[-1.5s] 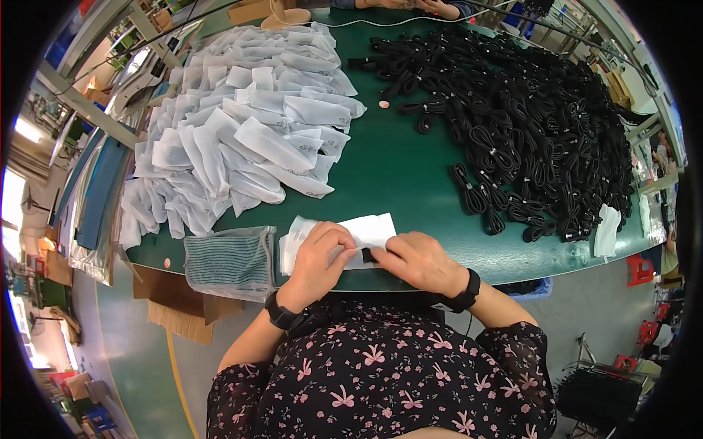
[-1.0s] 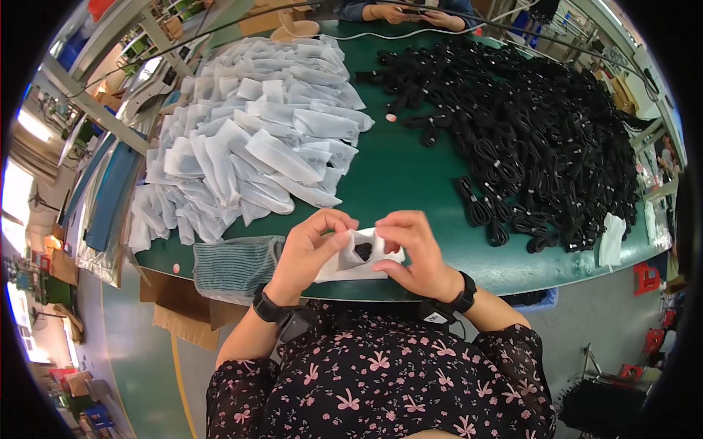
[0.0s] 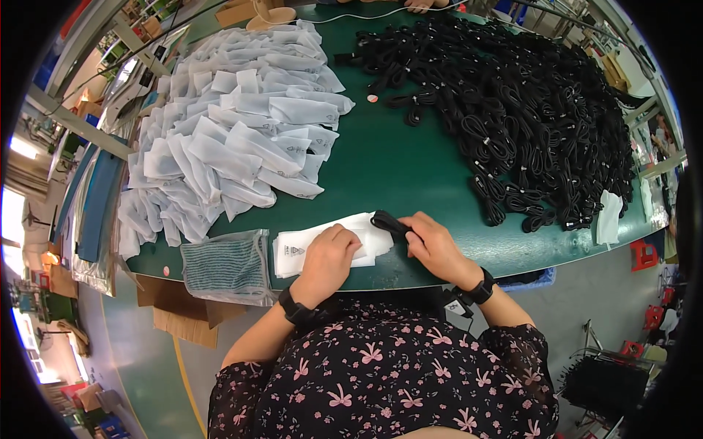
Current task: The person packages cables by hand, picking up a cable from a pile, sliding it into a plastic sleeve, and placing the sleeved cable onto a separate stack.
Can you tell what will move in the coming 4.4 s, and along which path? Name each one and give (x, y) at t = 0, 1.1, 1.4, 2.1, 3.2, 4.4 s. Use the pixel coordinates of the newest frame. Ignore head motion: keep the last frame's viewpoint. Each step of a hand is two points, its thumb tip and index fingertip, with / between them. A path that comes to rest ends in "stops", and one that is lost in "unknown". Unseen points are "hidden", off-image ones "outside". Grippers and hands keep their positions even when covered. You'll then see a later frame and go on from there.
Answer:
coiled black cable: (392, 225) (330, 251) hidden hidden hidden hidden
white plastic sleeve: (313, 244) (324, 247) (211, 187) (168, 160) hidden hidden
coiled black cable: (490, 202) (490, 202) (481, 202) (463, 201) (390, 252) hidden
white plastic sleeve: hidden hidden (326, 245) (326, 245) (322, 230) (192, 167)
left hand: (357, 247)/(353, 243) (311, 228)/(312, 228) (166, 175)/(179, 169) (192, 170)/(177, 146) (361, 247)/(358, 243) (355, 245)/(354, 232)
right hand: (408, 238)/(401, 220) (363, 256)/(358, 234) (463, 190)/(468, 173) (474, 211)/(477, 203) (397, 256)/(392, 241) (458, 175)/(455, 159)

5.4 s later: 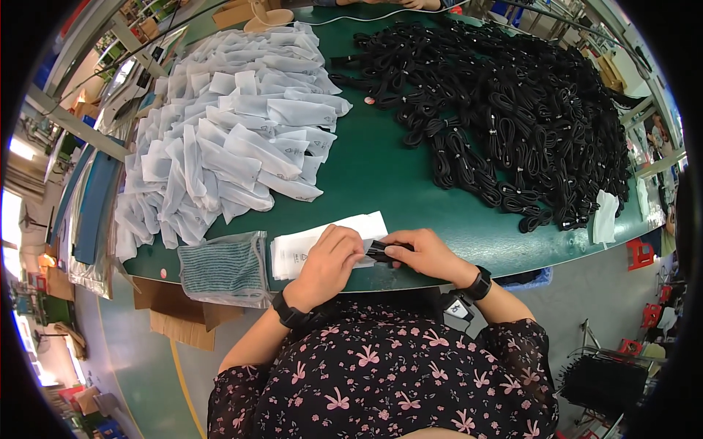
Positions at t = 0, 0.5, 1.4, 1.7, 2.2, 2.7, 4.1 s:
coiled black cable: (387, 251) (370, 234) hidden hidden hidden hidden hidden
white plastic sleeve: (313, 247) (347, 250) (183, 136) stops
coiled black cable: hidden hidden (466, 169) (460, 175) (404, 231) (392, 244) hidden
white plastic sleeve: hidden hidden (327, 243) (306, 243) (308, 244) (307, 246) (203, 139)
left hand: (356, 252)/(358, 251) (343, 236)/(339, 235) (235, 184)/(231, 169) (353, 247)/(351, 232) (357, 249)/(351, 241) (348, 242)/(346, 239) (172, 141)/(181, 134)
right hand: (388, 257)/(379, 243) (374, 246)/(376, 226) (466, 182)/(475, 170) (457, 185)/(462, 178) (417, 244)/(416, 232) (410, 258)/(405, 238) (407, 161)/(407, 151)

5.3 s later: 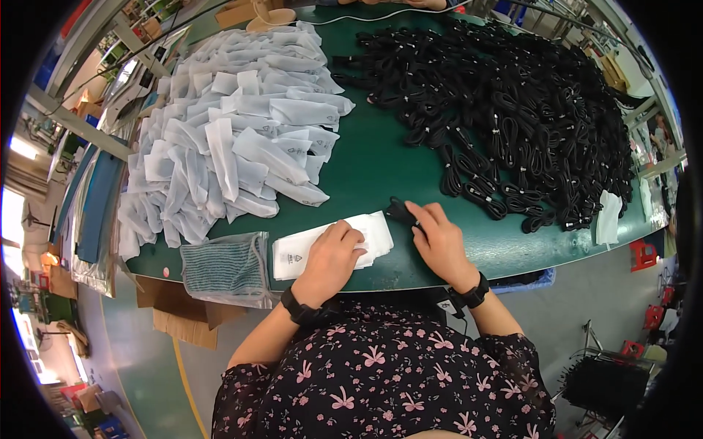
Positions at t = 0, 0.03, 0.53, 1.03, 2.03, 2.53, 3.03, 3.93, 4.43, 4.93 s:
coiled black cable: (402, 213) (399, 215) (382, 238) (381, 250) (376, 226) hidden hidden hidden hidden hidden
white plastic sleeve: (313, 246) (314, 246) (310, 245) (314, 249) (354, 239) (278, 170) (278, 157) stops
coiled black cable: hidden hidden hidden (452, 171) (452, 171) (440, 174) (431, 177) (387, 244) (373, 243) hidden
white plastic sleeve: hidden hidden hidden hidden hidden (328, 247) (328, 247) (315, 231) (351, 248) (220, 132)
coiled black cable: hidden hidden hidden hidden hidden hidden hidden (488, 204) (488, 204) (466, 202)
left hand: (362, 248)/(360, 241) (363, 249)/(361, 241) (352, 242)/(348, 240) (357, 253)/(358, 249) (349, 226)/(348, 223) (234, 149)/(241, 152) (334, 229)/(333, 218) (358, 251)/(356, 247) (352, 235)/(347, 230) (181, 121)/(192, 110)
right hand: (419, 229)/(411, 202) (417, 232)/(407, 206) (409, 253)/(386, 232) (402, 255)/(379, 245) (369, 233)/(367, 220) (397, 197)/(395, 174) (443, 190)/(446, 174) (390, 251)/(381, 234) (374, 247)/(369, 232) (456, 190)/(460, 174)

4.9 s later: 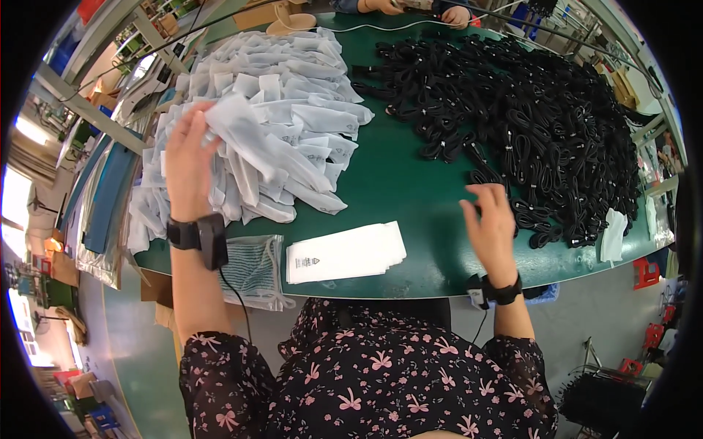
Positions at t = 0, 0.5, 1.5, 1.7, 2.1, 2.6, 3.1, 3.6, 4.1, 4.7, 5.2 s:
coiled black cable: (477, 216) (460, 214) (403, 258) (395, 244) hidden hidden hidden hidden hidden hidden hidden
white plastic sleeve: (343, 252) (328, 251) (367, 259) (365, 254) (368, 245) (235, 136) (228, 163) (228, 163) (228, 163) hidden hidden
coiled black cable: hidden hidden hidden hidden (494, 190) (493, 192) (447, 212) (401, 261) (391, 253) hidden hidden
white plastic sleeve: hidden hidden hidden hidden hidden (349, 249) (328, 251) (319, 248) (364, 257) (238, 144) (236, 157)
coiled black cable: hidden hidden hidden hidden hidden hidden hidden hidden (486, 175) (484, 187) (483, 195)
white plastic sleeve: hidden hidden hidden hidden hidden hidden hidden hidden hidden (344, 255) (327, 249)
left hand: (206, 120)/(216, 110) (379, 260)/(377, 254) (368, 250)/(365, 246) (368, 250)/(365, 246) (361, 225)/(363, 229) (231, 152)/(229, 136) (369, 252)/(367, 249) (365, 253)/(364, 250) (369, 250)/(368, 247) (195, 120)/(202, 114) (375, 261)/(373, 254)
right hand: (468, 204)/(473, 190) (464, 225)/(465, 210) (394, 267)/(392, 251) (383, 264)/(383, 240) (387, 251)/(386, 231) (501, 203)/(504, 193) (463, 227)/(466, 219) (422, 264)/(418, 259) (399, 261)/(388, 248) (475, 204)/(483, 186) (469, 220)/(476, 207)

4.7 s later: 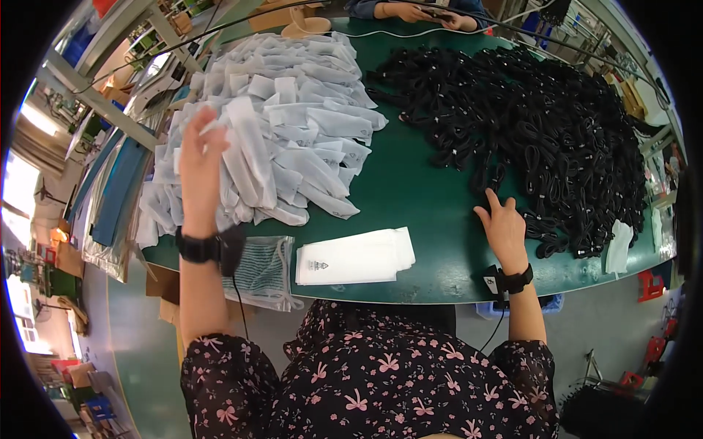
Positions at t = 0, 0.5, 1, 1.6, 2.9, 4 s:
white plastic sleeve: (248, 145) (247, 159) stops
coiled black cable: (492, 193) (491, 201) (431, 238) (418, 277) hidden hidden
white plastic sleeve: (351, 258) (334, 251) (331, 253) (342, 242) (205, 144) (205, 144)
coiled black cable: (493, 207) (493, 207) (493, 207) (493, 207) (477, 228) (413, 277)
white plastic sleeve: hidden hidden hidden hidden (371, 255) (340, 248)
left hand: (206, 120)/(213, 114) (382, 265)/(380, 258) (373, 256)/(369, 253) (380, 269)/(382, 265) (370, 253)/(369, 244) (383, 272)/(386, 270)
right hand: (483, 209)/(491, 192) (477, 225)/(483, 213) (450, 250)/(443, 234) (425, 274)/(412, 263) (475, 240)/(485, 231) (406, 269)/(398, 269)

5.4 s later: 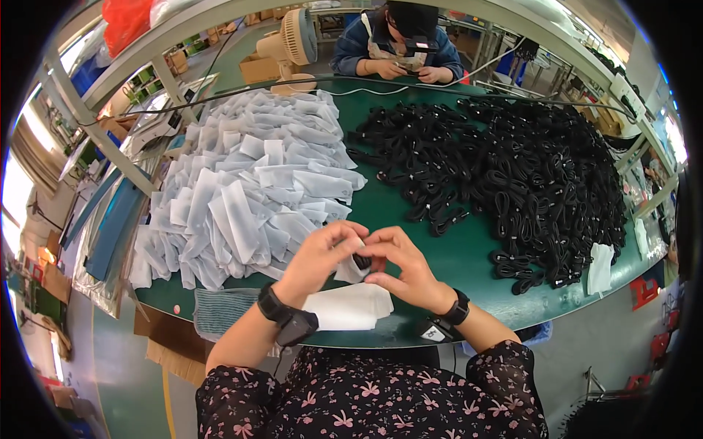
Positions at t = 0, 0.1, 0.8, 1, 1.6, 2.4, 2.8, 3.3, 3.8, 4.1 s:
coiled black cable: (450, 219) (450, 219) (429, 251) (406, 269) (386, 318) hidden hidden hidden hidden hidden
white plastic sleeve: (343, 307) (343, 307) (343, 307) (323, 306) (322, 301) (354, 281) hidden hidden hidden hidden
coiled black cable: hidden hidden hidden hidden hidden hidden (427, 208) (409, 265) (391, 319) (378, 296)
white plastic sleeve: hidden hidden hidden hidden hidden hidden (343, 307) (318, 307) (325, 291) (361, 305)
left hand: (357, 244)/(356, 247) (354, 238)/(353, 242) (335, 293)/(335, 281) (362, 317)/(361, 311) (360, 312)/(359, 309) (339, 250)/(347, 250) (319, 272)/(321, 261) (359, 309)/(357, 307) (362, 311)/(362, 308) (363, 296)/(359, 294)
right hand: (365, 278)/(367, 259) (363, 272)/(360, 257) (443, 252)/(440, 239) (416, 282)/(416, 267) (388, 314)/(382, 303) (374, 281)/(369, 260) (420, 218)/(429, 207) (429, 274)/(422, 263) (404, 322)/(391, 312) (384, 311)/(374, 301)

